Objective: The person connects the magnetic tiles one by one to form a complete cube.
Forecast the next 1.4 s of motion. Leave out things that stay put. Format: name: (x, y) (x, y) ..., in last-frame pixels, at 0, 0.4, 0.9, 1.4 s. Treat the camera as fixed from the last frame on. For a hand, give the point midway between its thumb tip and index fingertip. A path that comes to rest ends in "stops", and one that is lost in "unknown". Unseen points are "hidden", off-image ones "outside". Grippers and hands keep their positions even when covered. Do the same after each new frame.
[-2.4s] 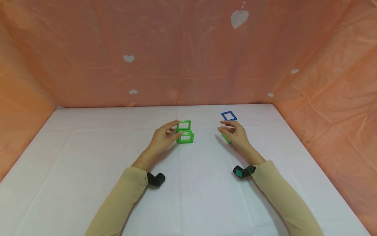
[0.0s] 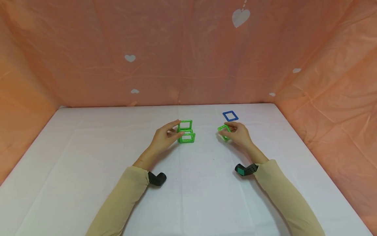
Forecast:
green square magnetic tile: (225, 133) (221, 131) (216, 131) (212, 129)
right hand: (220, 128) (217, 126) (212, 125) (208, 124)

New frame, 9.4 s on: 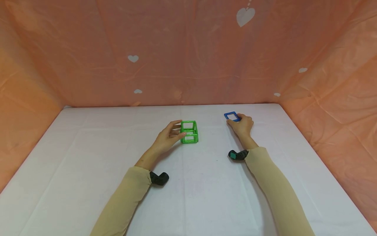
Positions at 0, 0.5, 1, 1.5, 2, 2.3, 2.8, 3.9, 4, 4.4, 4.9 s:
blue square magnetic tile: (232, 117) (230, 117) (226, 118) (221, 119) (215, 120) (213, 120) (209, 120) (199, 121) (198, 121) (196, 122) (193, 124)
right hand: (231, 118) (229, 117) (225, 119) (220, 120) (214, 121) (212, 121) (208, 121) (198, 122) (197, 122) (195, 122) (192, 124)

